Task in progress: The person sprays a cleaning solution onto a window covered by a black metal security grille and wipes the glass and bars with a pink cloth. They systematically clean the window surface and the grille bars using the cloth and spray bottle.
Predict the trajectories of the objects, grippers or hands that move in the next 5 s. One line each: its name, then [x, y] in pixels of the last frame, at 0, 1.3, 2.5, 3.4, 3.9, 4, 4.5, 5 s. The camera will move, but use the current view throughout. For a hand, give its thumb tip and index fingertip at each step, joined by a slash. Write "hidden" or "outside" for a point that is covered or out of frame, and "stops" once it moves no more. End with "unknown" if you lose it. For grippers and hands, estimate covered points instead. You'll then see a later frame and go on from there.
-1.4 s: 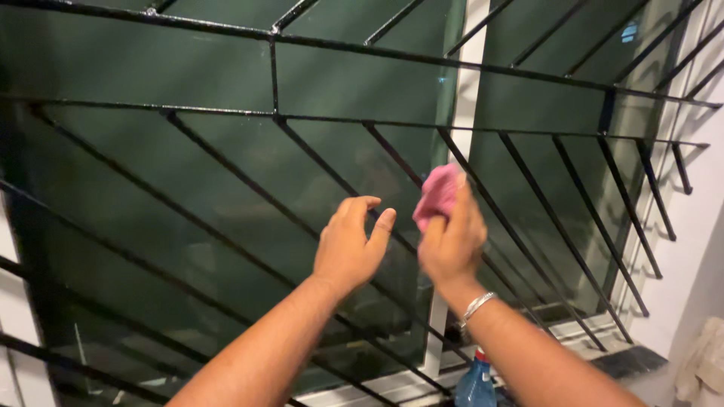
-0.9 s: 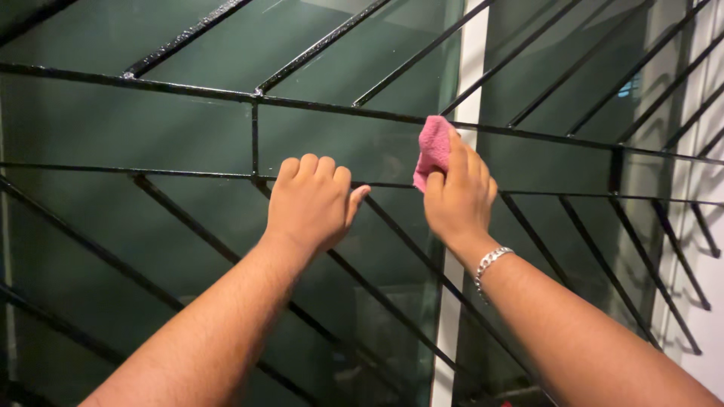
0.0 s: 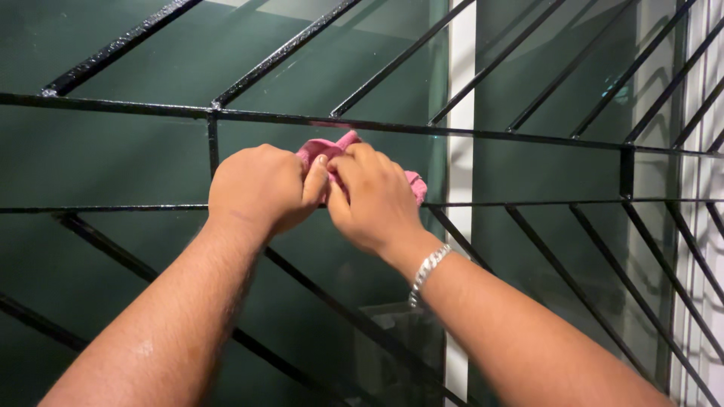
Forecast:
pink cloth: [353, 161] [412, 98] [365, 135] [357, 105] [374, 57] [360, 74] [382, 52] [381, 76]
left hand: [321, 162]/[293, 189] [325, 167]/[305, 183] [361, 210]/[332, 149] [326, 108]/[303, 135] [325, 112]/[303, 139] [326, 114]/[302, 141] [333, 105]/[316, 95] [356, 138]/[340, 73]
right hand: [331, 185]/[334, 170] [382, 111]/[419, 78] [339, 137]/[365, 118] [364, 120]/[369, 111] [376, 76]/[390, 33] [369, 99]/[368, 55] [384, 78]/[396, 40] [385, 88]/[388, 83]

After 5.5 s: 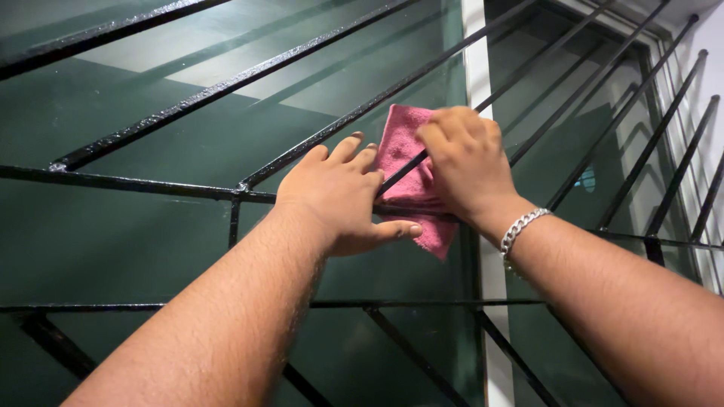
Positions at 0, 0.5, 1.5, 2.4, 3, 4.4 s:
pink cloth: [415, 175] [377, 118] [446, 84] [336, 139] [438, 80] [361, 121]
left hand: [416, 232]/[374, 174] [410, 163]/[366, 116] [316, 114]/[295, 159] [307, 104]/[290, 138] [321, 112]/[283, 146] [319, 135]/[277, 97]
right hand: [432, 161]/[427, 143] [367, 220]/[357, 178] [423, 110]/[438, 77] [335, 176]/[325, 158] [402, 111]/[425, 89] [339, 122]/[352, 117]

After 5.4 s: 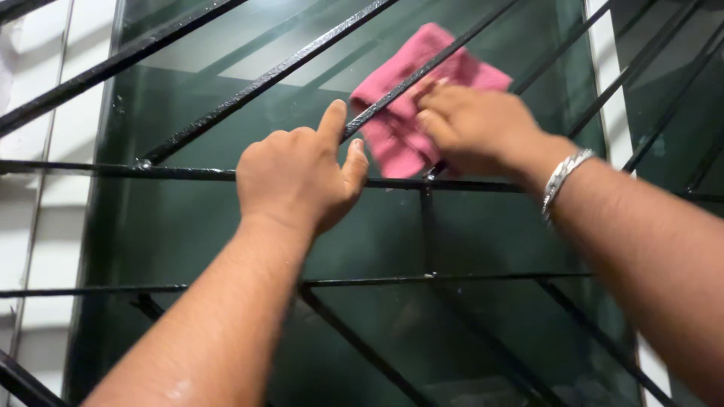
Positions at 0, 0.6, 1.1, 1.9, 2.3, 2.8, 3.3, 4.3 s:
pink cloth: [416, 99] [385, 105] [437, 51] [427, 67] [387, 149] [380, 157] [384, 181] [357, 180]
left hand: [360, 152]/[334, 110] [351, 152]/[321, 116] [348, 128]/[314, 138] [336, 119]/[296, 136] [378, 178]/[316, 120] [363, 195]/[320, 100] [350, 198]/[317, 106] [298, 189]/[290, 119]
right hand: [424, 118]/[419, 109] [389, 146]/[384, 131] [428, 86]/[436, 65] [435, 90]/[437, 64] [406, 113]/[388, 113] [392, 190]/[385, 131] [293, 269]/[351, 187] [287, 262]/[338, 166]

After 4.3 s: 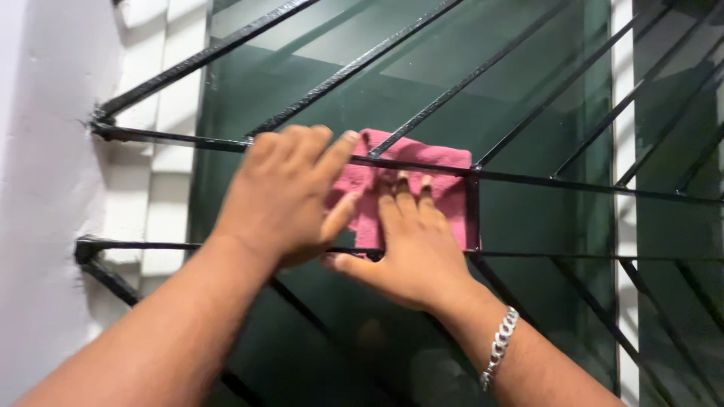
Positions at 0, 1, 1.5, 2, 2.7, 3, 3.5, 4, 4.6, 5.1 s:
pink cloth: [402, 192] [368, 183] [342, 178] [255, 196] [317, 204] [246, 183] [229, 254] [240, 303] [232, 331] [255, 317]
left hand: [351, 202]/[350, 137] [195, 176]/[169, 148] [182, 151]/[182, 146] [194, 178]/[187, 172] [199, 176]/[178, 169] [219, 197]/[182, 172] [205, 198]/[184, 170] [201, 208]/[175, 229] [200, 211]/[179, 237] [192, 204]/[176, 235]
right hand: [333, 265]/[382, 176] [297, 228]/[364, 175] [269, 239]/[335, 180] [190, 298]/[226, 210] [286, 276]/[318, 199] [177, 301]/[216, 220] [210, 288]/[215, 251] [189, 365]/[179, 322] outside/[228, 301] [168, 353]/[254, 304]

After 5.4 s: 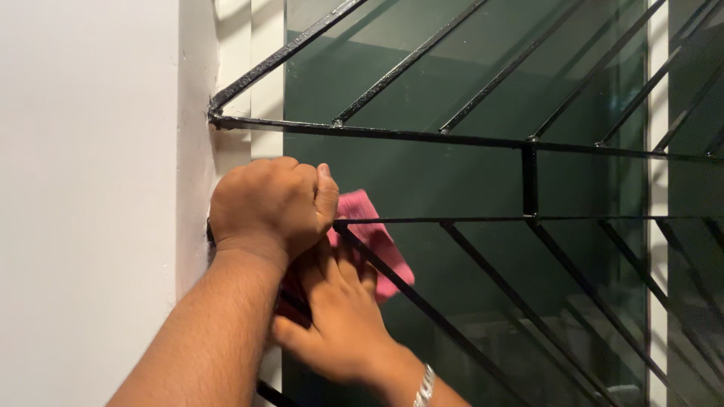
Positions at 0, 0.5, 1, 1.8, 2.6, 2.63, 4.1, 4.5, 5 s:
pink cloth: [353, 251] [365, 275] [376, 279] [388, 239] [386, 246] [387, 243] [431, 256] [482, 234] [403, 260]
left hand: [324, 170]/[302, 199] [327, 165]/[305, 192] [336, 178]/[303, 203] [347, 240]/[343, 203] [349, 237]/[341, 182] [350, 237]/[340, 184] [357, 241]/[329, 209] [370, 233]/[321, 210] [374, 214]/[322, 210]
right hand: [268, 325]/[299, 249] [293, 300]/[350, 253] [319, 313]/[367, 271] [319, 273]/[359, 214] [351, 296]/[392, 224] [353, 292]/[394, 222] [420, 306]/[441, 250] [441, 243]/[472, 232] [386, 302]/[405, 241]

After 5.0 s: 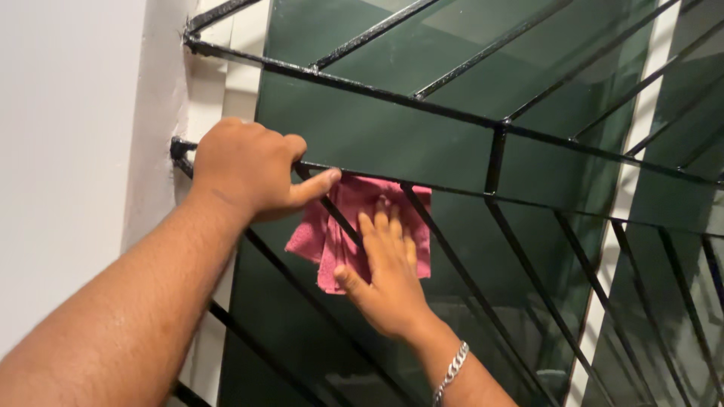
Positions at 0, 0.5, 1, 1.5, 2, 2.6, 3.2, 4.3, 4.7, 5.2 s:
pink cloth: [362, 232] [414, 231] [423, 233] [426, 234] [452, 195] [468, 198] [486, 213] [579, 197] [482, 186] [553, 193]
left hand: [334, 181]/[282, 171] [368, 227]/[327, 159] [399, 231]/[384, 150] [403, 226]/[380, 161] [404, 192]/[368, 173] [410, 178]/[374, 167] [471, 266]/[466, 235] [462, 252]/[430, 250] [465, 252]/[436, 248] [456, 233]/[429, 235]
right hand: [338, 271]/[368, 213] [373, 267]/[420, 222] [371, 314]/[410, 266] [433, 272]/[436, 235] [433, 237]/[459, 191] [436, 230]/[465, 189] [475, 245]/[478, 215] [534, 218]/[580, 201] [485, 233]/[484, 188] [531, 227]/[545, 196]

